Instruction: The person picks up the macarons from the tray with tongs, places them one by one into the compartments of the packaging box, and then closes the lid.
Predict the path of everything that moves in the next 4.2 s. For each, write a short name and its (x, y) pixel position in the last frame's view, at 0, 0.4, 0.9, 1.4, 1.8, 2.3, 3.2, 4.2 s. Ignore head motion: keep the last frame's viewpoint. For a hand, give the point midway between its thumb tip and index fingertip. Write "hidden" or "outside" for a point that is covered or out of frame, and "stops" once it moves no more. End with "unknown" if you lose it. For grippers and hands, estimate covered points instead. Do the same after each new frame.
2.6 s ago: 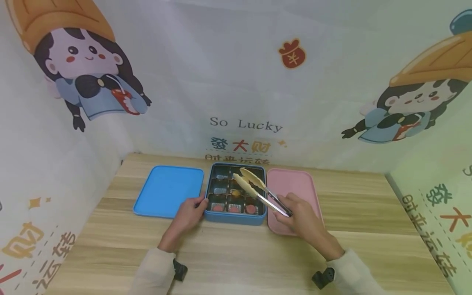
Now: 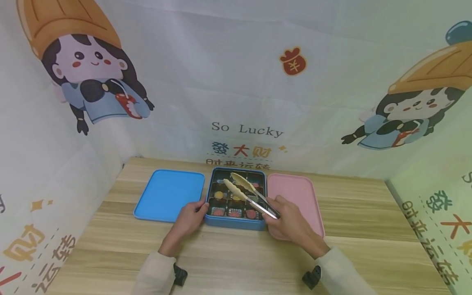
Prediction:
metal tongs with cream tips: (251, 196) (281, 203) (314, 221) (326, 236) (330, 242) (329, 243) (324, 241) (333, 254)
right hand: (257, 203) (286, 209) (316, 225) (327, 239) (330, 246) (330, 245) (324, 243) (336, 256)

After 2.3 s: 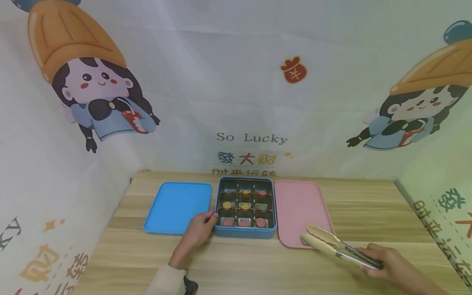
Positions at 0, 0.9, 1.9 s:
metal tongs with cream tips: (341, 248) (336, 246) (347, 259)
right hand: (342, 250) (337, 248) (350, 261)

